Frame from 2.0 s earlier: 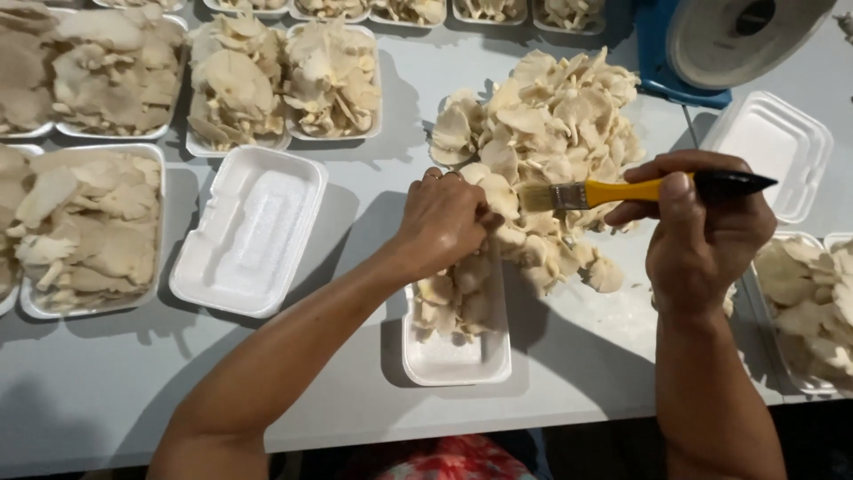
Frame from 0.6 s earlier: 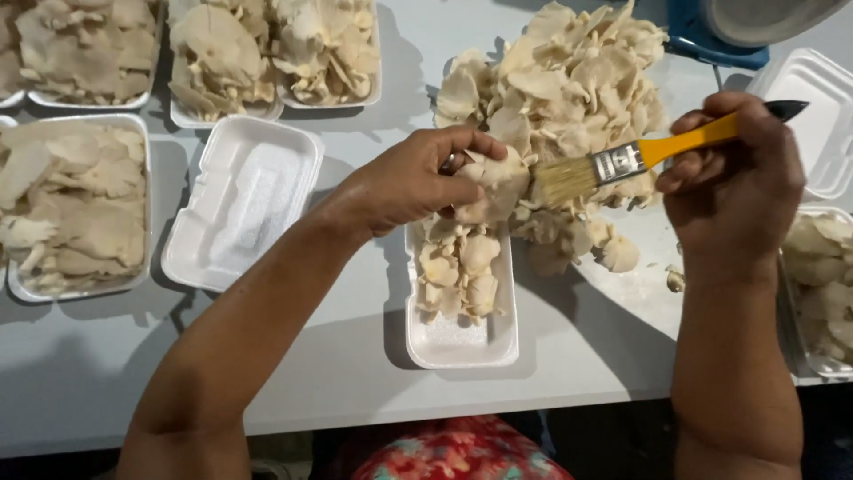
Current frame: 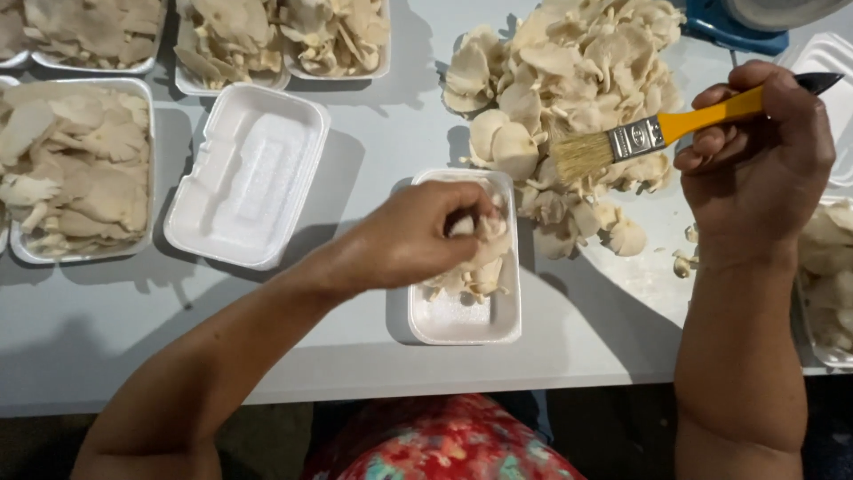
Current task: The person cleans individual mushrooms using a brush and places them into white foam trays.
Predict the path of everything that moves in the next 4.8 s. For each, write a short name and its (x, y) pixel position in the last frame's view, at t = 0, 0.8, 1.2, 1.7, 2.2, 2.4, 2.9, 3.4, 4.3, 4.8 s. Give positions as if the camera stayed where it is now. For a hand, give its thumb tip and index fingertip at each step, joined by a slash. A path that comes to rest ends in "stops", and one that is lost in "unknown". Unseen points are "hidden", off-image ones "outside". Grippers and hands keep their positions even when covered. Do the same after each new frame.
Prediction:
yellow and black paintbrush: (690, 123) (610, 190) (586, 196) (596, 184) (584, 190) (590, 184) (581, 187) (774, 119) (768, 142) (716, 182)
cream oyster mushroom with broad cap: (482, 237) (483, 255) (475, 261) stops
small oyster mushroom cluster: hidden hidden hidden hidden hidden hidden hidden (565, 174) (554, 181) (512, 223)
left hand: (474, 240)/(492, 234) (459, 247)/(481, 232) (449, 224)/(470, 223) (429, 223)/(462, 220) (439, 225)/(464, 241) (437, 244)/(429, 269) (434, 205)/(452, 211) (514, 200)/(523, 208) (549, 166)/(553, 170) (523, 193)/(532, 203)
right hand: (767, 82)/(734, 79) (648, 152)/(623, 147) (613, 161)/(590, 162) (622, 149)/(604, 151) (617, 154)/(598, 158) (618, 151)/(600, 155) (612, 152)/(593, 159) outside/(822, 88) outside/(817, 97) (785, 129)/(749, 134)

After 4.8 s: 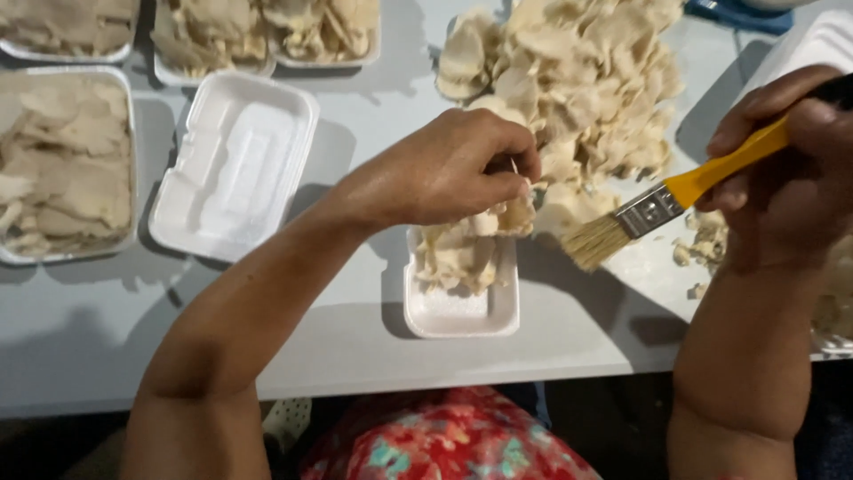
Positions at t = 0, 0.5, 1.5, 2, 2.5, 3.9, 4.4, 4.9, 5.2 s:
yellow and black paintbrush: (720, 168) (702, 169) (711, 175) (702, 173) (728, 166) (772, 89) (723, 103) (719, 112) (719, 114)
small oyster mushroom cluster: (509, 213) (470, 303) (471, 301) (457, 300) (460, 296) (452, 310) stops
small cream oyster mushroom: hidden hidden hidden hidden hidden (608, 95) (522, 256) hidden hidden
left hand: (520, 182)/(530, 192) (459, 276)/(458, 303) (439, 295)/(427, 321) (420, 274)/(423, 280) (477, 252)/(433, 280) (587, 86)/(589, 107) (527, 257)/(514, 269) (485, 284)/(469, 300) (489, 276)/(490, 279)
right hand: (794, 112)/(756, 117) (773, 106)/(742, 111) (801, 112)/(753, 107) (773, 109)/(740, 114) (799, 99)/(762, 108) (818, 48)/(794, 60) (794, 66)/(769, 68) (793, 77)/(765, 78) (796, 82)/(767, 81)

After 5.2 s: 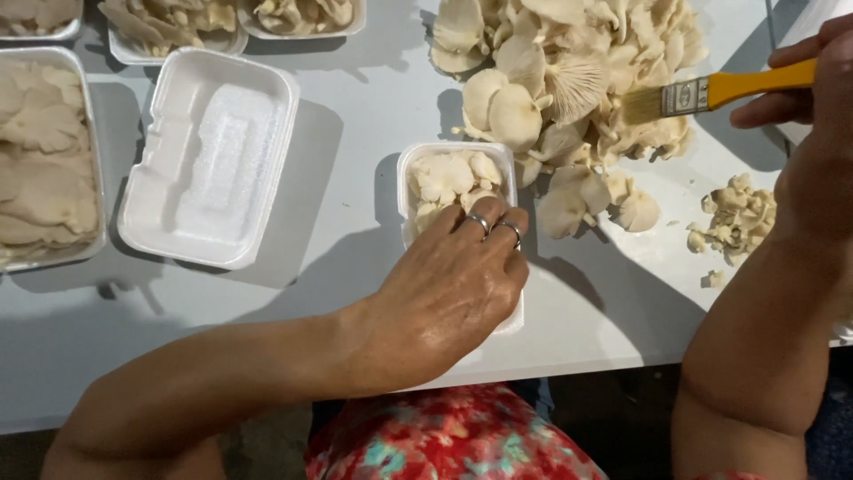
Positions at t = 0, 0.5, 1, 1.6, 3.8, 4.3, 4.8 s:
yellow and black paintbrush: (753, 84) (831, 94) (784, 86) (764, 85) hidden (849, 97) (834, 98)
small pale mushroom piece: hidden hidden hidden hidden hidden (649, 132) (680, 138)
left hand: (495, 272)/(496, 274) (496, 278)/(464, 301) (500, 288)/(497, 267) (485, 251)/(499, 218) (437, 278)/(427, 270) (444, 272)/(411, 269) (703, 154)/(664, 160)
right hand: (850, 45)/(811, 43) outside (833, 22)/(792, 62) (839, 34)/(809, 38) unknown

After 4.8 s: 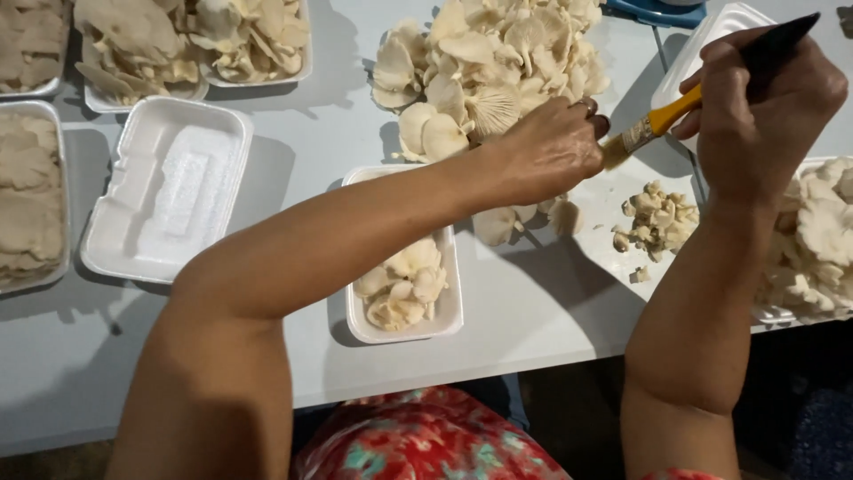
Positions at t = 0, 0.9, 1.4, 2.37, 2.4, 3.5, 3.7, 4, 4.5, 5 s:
yellow and black paintbrush: (686, 104) (672, 109) (687, 105) (686, 107) (686, 108) (615, 95) (583, 90) (578, 97) (582, 104) (599, 135)
small pale mushroom piece: (590, 149) (464, 277) hidden hidden hidden hidden hidden hidden hidden hidden
left hand: (604, 160)/(577, 168) (453, 251)/(436, 279) (424, 325)/(436, 319) (561, 228)/(555, 217) (566, 224)/(558, 213) (468, 74)/(464, 79) (444, 103)/(437, 102) (395, 144)/(387, 150) (353, 188)/(349, 201) (354, 201)/(364, 213)
right hand: (723, 49)/(702, 60) (732, 57)/(708, 61) (729, 58)/(717, 59) (717, 46)/(699, 67) (716, 47)/(699, 68) (662, 56)/(644, 55) (612, 59)/(602, 59) (609, 67)/(600, 66) (613, 65)/(600, 74) (642, 94)/(624, 103)

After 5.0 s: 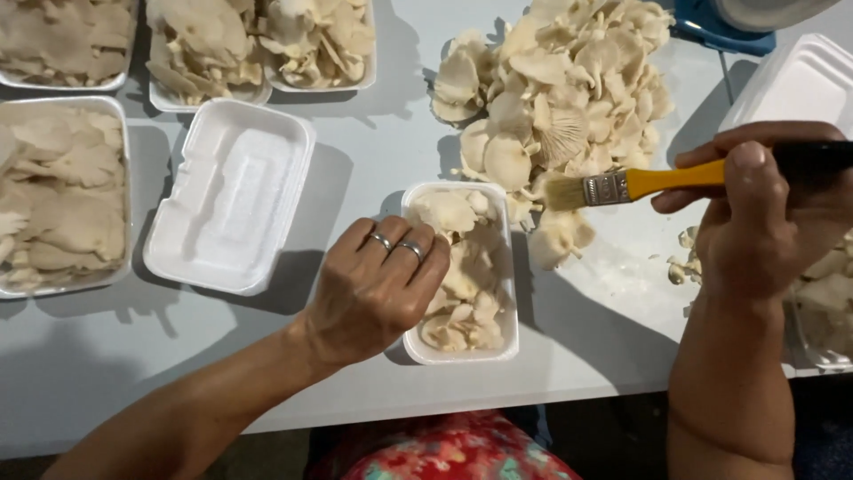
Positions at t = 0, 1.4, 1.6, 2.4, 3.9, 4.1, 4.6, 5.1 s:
yellow and black paintbrush: (686, 177) (749, 171) (738, 169) (734, 156) (752, 157) (744, 153) (760, 148) (731, 156)
pale oyster mushroom with stem: hidden hidden hidden hidden hidden hidden (597, 155) (474, 185)
left hand: (426, 229)/(435, 241) (482, 194)/(481, 223) (556, 165)/(542, 177) (503, 170)/(515, 149) (503, 194)/(501, 199) (586, 173)/(575, 197) (585, 132)/(590, 162) (457, 203)/(451, 189)
right hand: (746, 142)/(717, 146) (818, 126)/(788, 140) (781, 130)/(755, 132) (813, 118)/(775, 121) (804, 117)/(767, 121) (794, 109)/(771, 117) (807, 107)/(781, 117) (777, 111)/(755, 121)

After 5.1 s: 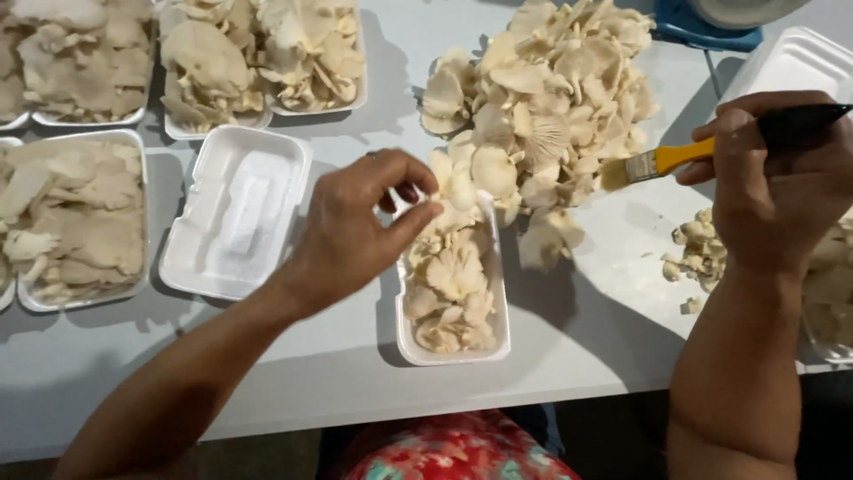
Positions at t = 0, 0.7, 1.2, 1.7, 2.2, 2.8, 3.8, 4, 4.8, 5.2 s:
yellow and black paintbrush: (700, 151) (699, 153) (687, 157) (699, 158) (701, 156) (689, 156) (680, 161) (686, 161) (677, 186) (685, 177)
pale oyster mushroom with stem: (450, 191) (470, 246) (473, 251) hidden hidden hidden hidden hidden hidden hidden
fan-shaped oyster mushroom: (548, 239) (548, 239) (548, 239) (548, 239) (558, 243) (446, 254) (422, 318) (427, 310) (425, 324) (425, 324)
left hand: (437, 208)/(428, 196) (472, 271)/(460, 264) (483, 267)/(474, 245) (518, 217)/(522, 215) (573, 234)/(568, 249) (423, 265)/(421, 254) (430, 358)/(402, 339) (430, 347)/(430, 320) (545, 220)/(511, 251) (569, 203)/(536, 189)
right hand: (735, 106)/(721, 116) (737, 112)/(730, 120) (713, 117)/(702, 125) (725, 115)/(712, 121) (728, 112)/(718, 123) (715, 117)/(709, 120) (720, 126)/(702, 126) (734, 125)/(714, 126) (700, 144)/(692, 148) (705, 131)/(694, 135)

